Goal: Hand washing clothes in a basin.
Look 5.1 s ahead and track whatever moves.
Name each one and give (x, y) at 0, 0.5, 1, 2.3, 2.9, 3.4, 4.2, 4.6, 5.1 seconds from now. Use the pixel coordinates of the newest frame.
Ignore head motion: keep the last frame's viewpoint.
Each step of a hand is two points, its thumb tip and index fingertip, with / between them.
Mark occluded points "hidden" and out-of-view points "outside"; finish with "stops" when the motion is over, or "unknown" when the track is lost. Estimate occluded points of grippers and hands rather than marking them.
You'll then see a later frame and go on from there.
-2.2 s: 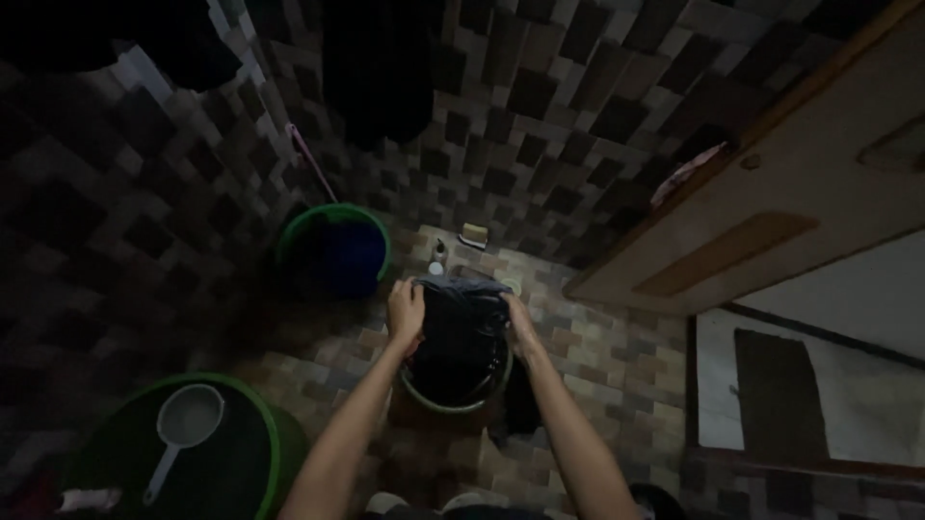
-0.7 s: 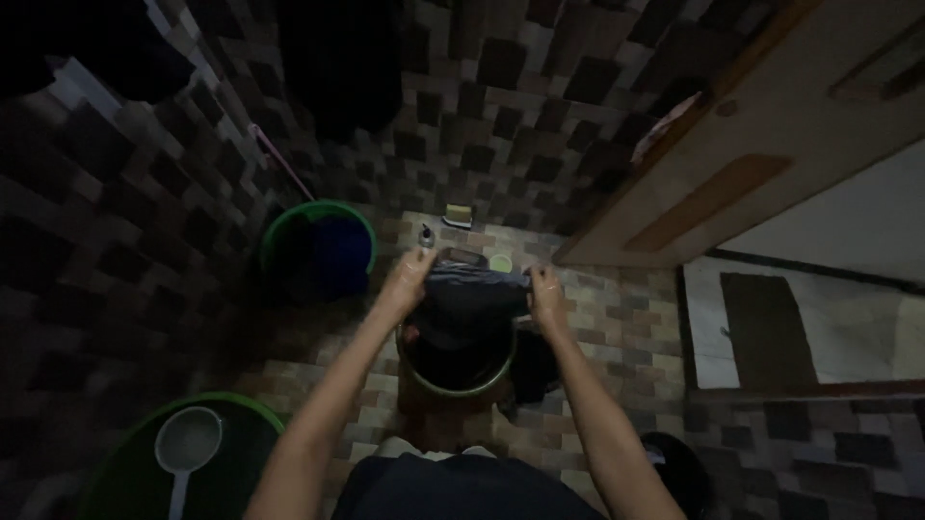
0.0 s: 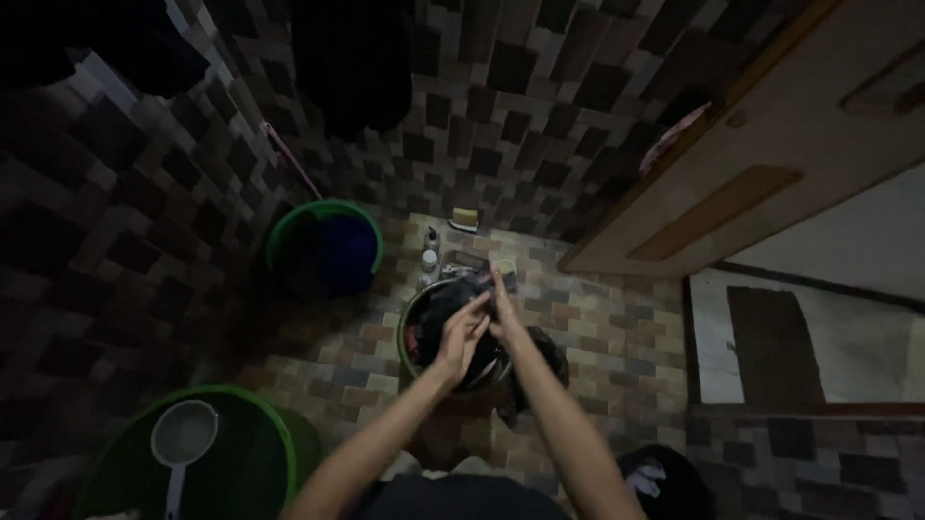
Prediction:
dark gray garment: (465, 300) (463, 313) (462, 310) (452, 313) (461, 312) (464, 313) (466, 280) (459, 290) (461, 296)
left hand: (478, 317)/(484, 298) (477, 294)/(492, 300) (446, 285)/(471, 298) (437, 301)/(458, 307) (446, 284)/(450, 302) (461, 320)/(476, 334) (460, 267)/(466, 277) (448, 262)/(466, 265) (499, 311)/(474, 309)
right hand: (498, 267)/(479, 274) (459, 305)/(464, 306) (457, 302)/(464, 293) (443, 310)/(452, 309) (474, 298)/(493, 292) (461, 290)/(472, 287) (488, 273)/(496, 257) (457, 287)/(470, 290) (483, 266)/(472, 269)

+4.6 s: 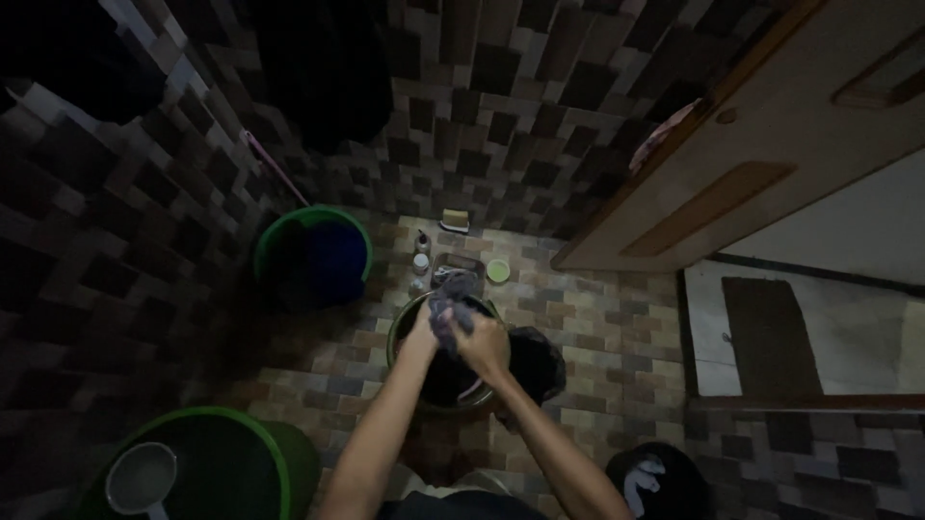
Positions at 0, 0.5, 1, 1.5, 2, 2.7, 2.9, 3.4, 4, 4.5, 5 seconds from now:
dark gray garment: (452, 311) (454, 317) (450, 314) (459, 289) (445, 327) (463, 315) (446, 297) (435, 285) (439, 312) (445, 313) (422, 322)
left hand: (441, 279)/(460, 282) (494, 333)/(468, 330) (443, 296)/(462, 303) (479, 291)/(465, 302) (424, 319)/(453, 326) (454, 285)/(462, 295) (458, 279)/(460, 282) (482, 331)/(451, 290) (441, 283)/(459, 286) (423, 282)/(446, 290) (417, 291)/(438, 292)
right hand: (449, 312)/(463, 313) (476, 286)/(465, 288) (425, 348)/(433, 341) (488, 296)/(489, 276) (446, 300)/(459, 305) (480, 298)/(497, 278) (484, 293)/(469, 289) (448, 303)/(456, 260) (427, 307)/(434, 302) (445, 282)/(459, 277) (414, 337)/(420, 322)

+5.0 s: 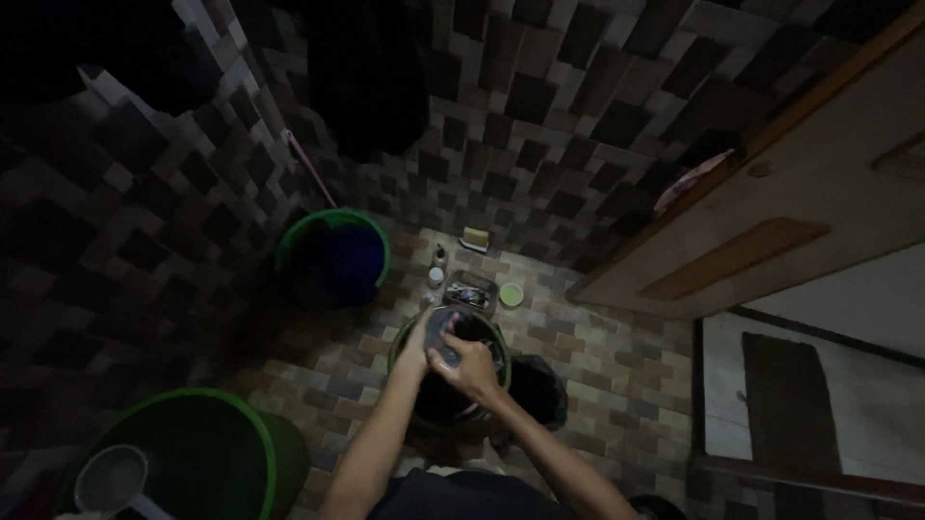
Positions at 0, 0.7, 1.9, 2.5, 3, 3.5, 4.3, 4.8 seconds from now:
dark gray garment: (442, 335) (476, 336) (458, 347) (458, 347) (457, 347) (456, 347) (467, 315) (443, 309)
left hand: (439, 304)/(460, 307) (493, 366)/(477, 356) (452, 354)/(447, 324) unknown
right hand: (435, 349)/(442, 335) (464, 324)/(471, 324) (458, 360)/(461, 330) unknown

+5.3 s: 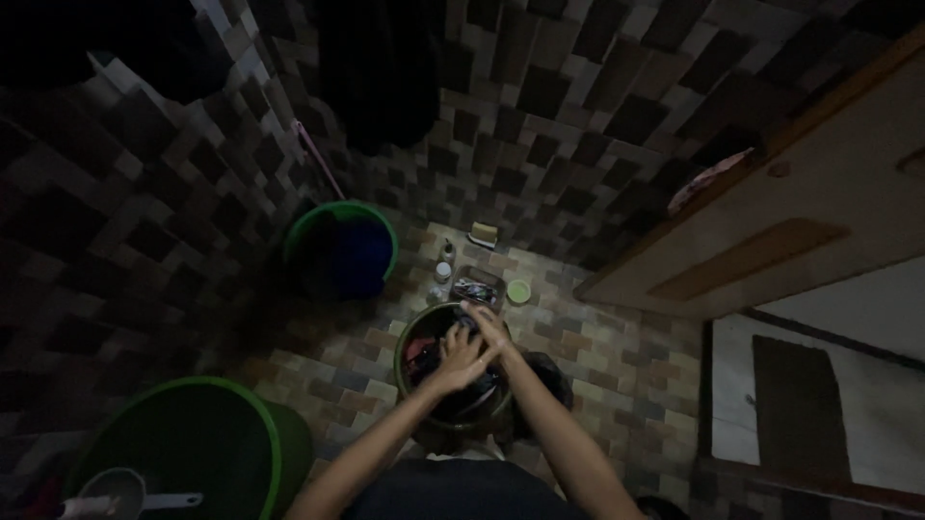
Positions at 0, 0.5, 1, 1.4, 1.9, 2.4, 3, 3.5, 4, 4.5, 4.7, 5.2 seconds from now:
dark gray garment: (470, 331) (446, 331) (482, 337) (476, 321) (479, 305) (464, 291) (514, 266) (506, 264) (525, 279) (516, 293) (528, 277) (539, 265)
left hand: (479, 332)/(473, 329) (446, 296)/(472, 303) (454, 310)/(467, 324) (467, 324)/(459, 311) (450, 293)/(447, 280) (448, 258)/(430, 250) (468, 268)/(459, 241) (430, 223)/(434, 201) (490, 277)/(487, 264) (469, 252)/(447, 228) (433, 258)/(453, 218) (443, 236)/(434, 227)
right hand: (471, 302)/(463, 307) (433, 336)/(440, 326) (498, 304)/(492, 312) (487, 319)/(489, 305) (519, 287)/(524, 284) (531, 290)/(531, 270) (571, 215)/(586, 208) (583, 259)/(594, 264) (522, 255)/(524, 250) (607, 264)/(593, 258) (614, 247)/(601, 243) (641, 214)/(625, 220)

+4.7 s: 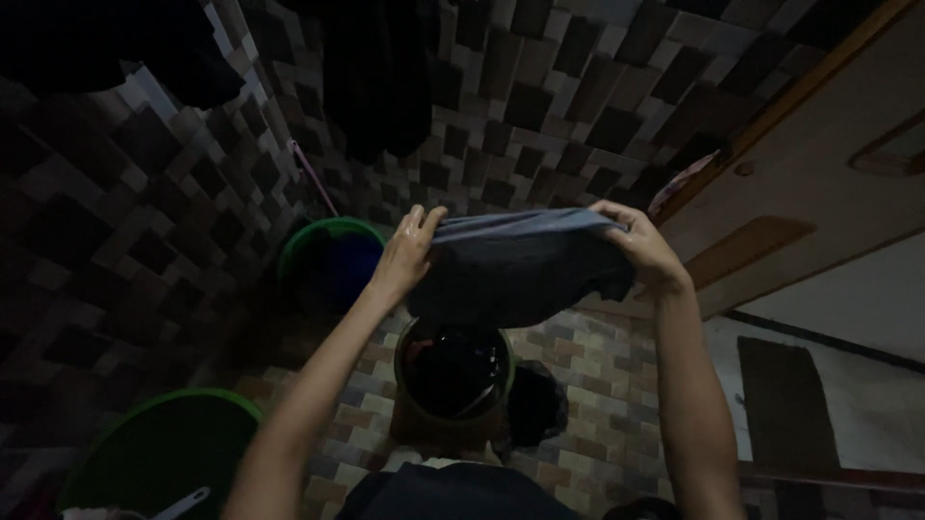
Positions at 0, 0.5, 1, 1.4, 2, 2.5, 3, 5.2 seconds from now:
dark gray garment: (513, 266) (523, 254) (516, 262) (503, 250) (500, 258) (473, 266) (476, 293) (458, 348)
left hand: (423, 252)/(442, 213) (433, 230)/(425, 223) (446, 276)/(449, 268) (425, 215)/(424, 210) (438, 211)/(441, 208) (427, 236)/(427, 189) (402, 295)/(397, 274) (452, 333)/(447, 330)
right hand: (591, 235)/(579, 231) (613, 202)/(600, 208) (586, 226)/(572, 204) (616, 209)/(598, 213) (546, 249)/(561, 225) (520, 235)/(522, 224) (544, 254)/(545, 226) (463, 341)/(464, 346)

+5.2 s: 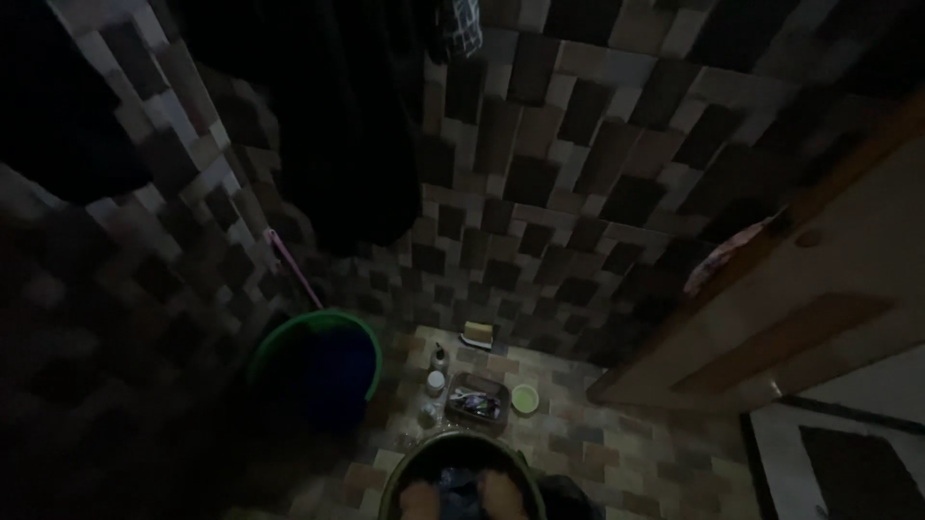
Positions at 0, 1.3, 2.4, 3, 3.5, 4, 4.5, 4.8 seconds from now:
dark gray garment: (460, 491) (465, 423) (452, 413) (446, 438) (463, 442) (459, 444) (446, 446) (449, 423)
left hand: (451, 475)/(445, 467) (443, 417)/(456, 429) (467, 419)/(461, 428) (431, 405)/(449, 412) (442, 434)/(473, 435) (448, 423)/(463, 427) (422, 402)/(461, 408) (435, 412)/(454, 420)
right hand: (465, 481)/(466, 485) (460, 419)/(497, 408) (461, 392)/(458, 387) (450, 431)/(452, 438) (464, 404)/(472, 419) (473, 422)/(484, 406) (443, 435)/(448, 430) (452, 443)/(459, 446)

